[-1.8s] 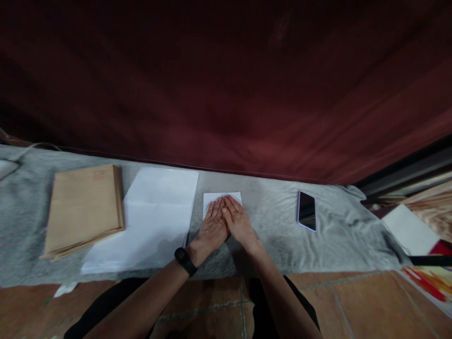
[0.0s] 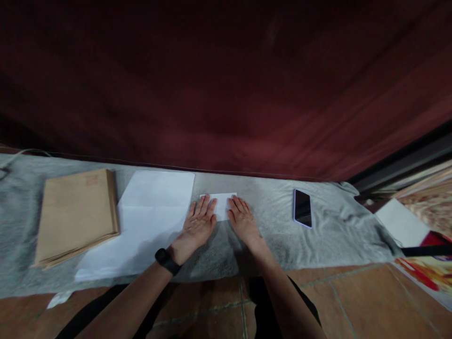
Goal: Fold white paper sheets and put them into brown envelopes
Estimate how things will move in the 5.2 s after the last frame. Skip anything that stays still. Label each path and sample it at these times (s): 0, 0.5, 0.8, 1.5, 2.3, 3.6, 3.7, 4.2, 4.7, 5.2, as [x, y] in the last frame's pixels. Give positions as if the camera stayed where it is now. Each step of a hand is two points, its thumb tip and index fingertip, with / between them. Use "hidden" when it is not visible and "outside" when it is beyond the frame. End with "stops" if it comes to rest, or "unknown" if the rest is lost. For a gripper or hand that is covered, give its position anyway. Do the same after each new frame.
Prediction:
folded white paper: [220, 207] [219, 206] [228, 197] [225, 203] [223, 217] stops
left hand: [212, 217]/[215, 201] [211, 216]/[212, 200] [222, 211]/[218, 195] [222, 209]/[222, 204] [208, 211]/[208, 195] [231, 225]/[227, 207] [231, 227]/[226, 207] [220, 225]/[216, 206] stops
right hand: [230, 212]/[229, 201] [239, 207]/[237, 205] [248, 197]/[244, 198] [228, 216]/[225, 204] [239, 212]/[239, 200] [225, 224]/[223, 208] [225, 224]/[223, 208] [232, 222]/[234, 206] [225, 224]/[225, 208] [225, 229]/[225, 213]

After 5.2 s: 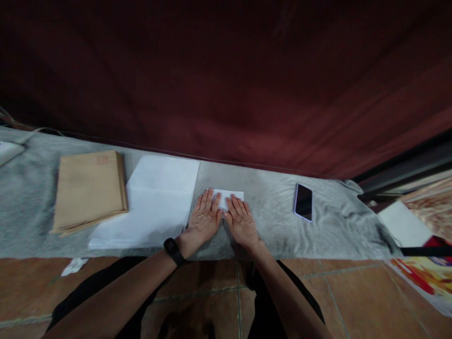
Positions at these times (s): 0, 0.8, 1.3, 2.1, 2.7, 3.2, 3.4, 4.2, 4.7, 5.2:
left hand: [218, 211]/[219, 195] [230, 214]/[234, 198] [229, 210]/[230, 196] [225, 209]/[227, 194] [218, 209]/[215, 193] [225, 220]/[227, 203] [221, 223]/[228, 204] [219, 220]/[214, 201] [227, 211]/[229, 196] [225, 212]/[228, 197]
right hand: [227, 215]/[227, 200] [236, 213]/[237, 199] [235, 209]/[235, 197] [229, 209]/[229, 196] [236, 211]/[240, 197] [234, 207]/[237, 195] [222, 212]/[222, 199] [235, 211]/[239, 197] [235, 210]/[239, 198] [224, 208]/[225, 195]

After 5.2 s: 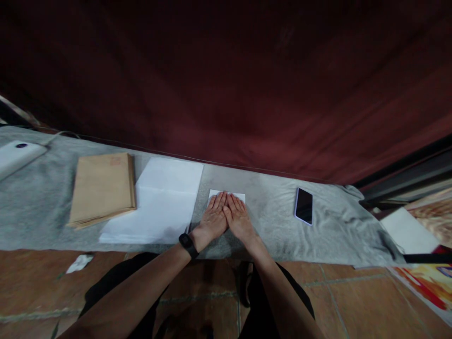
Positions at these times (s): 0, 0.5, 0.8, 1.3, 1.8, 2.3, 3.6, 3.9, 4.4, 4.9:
folded white paper: [227, 203] [228, 204] [228, 205] [227, 204] [222, 201] [243, 186] [228, 206] stops
left hand: [226, 213]/[230, 198] [223, 210]/[225, 196] [220, 210]/[220, 194] [213, 203]/[212, 188] [214, 201]/[210, 184] [224, 195]/[223, 189] [218, 202]/[222, 190] [236, 221]/[237, 205] [233, 220]/[236, 205] [228, 218]/[231, 202]
right hand: [226, 209]/[227, 197] [231, 210]/[234, 197] [235, 210]/[239, 197] [240, 208]/[246, 197] [233, 210]/[238, 195] [246, 196]/[238, 192] [245, 208]/[244, 209] [245, 208]/[244, 208] [239, 208]/[237, 200] [234, 213]/[234, 201]

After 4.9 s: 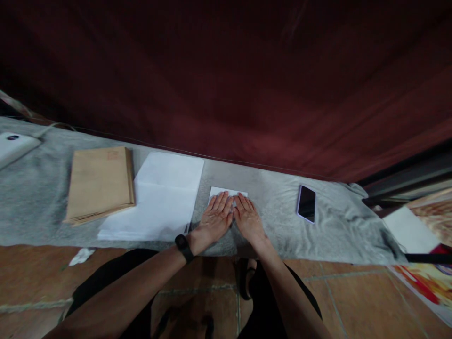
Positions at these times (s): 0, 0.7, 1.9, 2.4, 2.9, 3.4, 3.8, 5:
folded white paper: [228, 202] [231, 203] [229, 202] [227, 201] [236, 194] [235, 199] [233, 207] [235, 211]
brown envelope: [99, 182] [99, 182] [99, 182] [99, 182] [99, 182] [99, 182] [99, 182] [132, 171]
left hand: [229, 215]/[233, 199] [217, 209]/[217, 193] [214, 202]/[213, 189] [213, 200]/[210, 183] [219, 190]/[216, 181] [222, 203]/[222, 188] [214, 201]/[219, 191] [171, 194]/[158, 192]
right hand: [235, 210]/[235, 198] [247, 211]/[246, 198] [239, 211]/[242, 197] [238, 210]/[241, 196] [241, 202]/[236, 195] [246, 198]/[247, 194] [244, 206]/[247, 205] [247, 197]/[246, 191]

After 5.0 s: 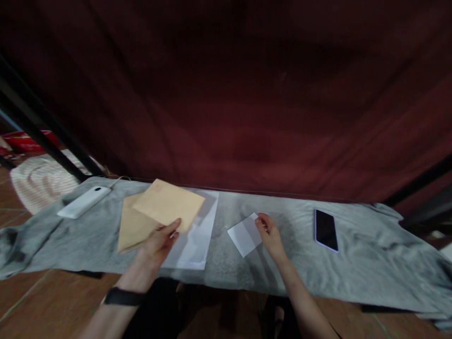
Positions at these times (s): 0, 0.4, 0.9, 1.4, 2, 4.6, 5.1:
folded white paper: [246, 234] [251, 226] stops
brown envelope: [168, 205] [225, 207] [238, 214] [228, 236] [231, 241] [238, 248] [242, 250]
left hand: [194, 222]/[185, 220] [238, 226]/[234, 222] [248, 242]/[244, 242] [247, 264]/[254, 233] [243, 264]/[247, 222] [236, 264]/[249, 234] [237, 265]/[251, 235]
right hand: [258, 222]/[257, 216] [247, 223]/[244, 221] [257, 222]/[255, 219] unknown

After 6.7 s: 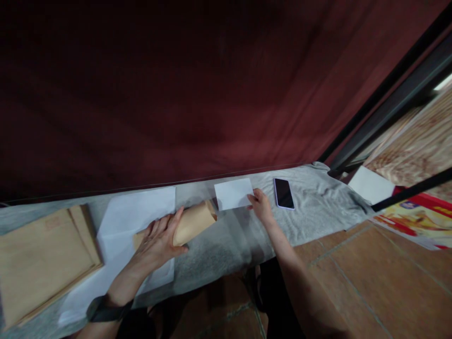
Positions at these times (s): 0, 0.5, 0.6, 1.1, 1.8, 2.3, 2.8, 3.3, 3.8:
folded white paper: [234, 194] [225, 199] [225, 201] [223, 205] [222, 207] [223, 207] [222, 207] hidden hidden
brown envelope: [178, 229] [174, 223] [173, 224] [180, 223] [191, 223] [191, 223] [191, 222] [197, 209] [211, 203]
left hand: [183, 245]/[181, 209] [182, 235]/[176, 203] [182, 234]/[175, 203] [188, 235]/[183, 203] [199, 237]/[193, 205] [199, 237]/[195, 205] [200, 236]/[195, 205] [199, 227]/[196, 203] [215, 223]/[211, 215]
right hand: [247, 196]/[248, 198] [241, 198]/[243, 202] [242, 199]/[244, 204] [236, 205]/[240, 210] [219, 216]/[219, 222] [219, 218]/[218, 222] [224, 216]/[222, 215] [228, 213]/[229, 210] [220, 227]/[219, 218]

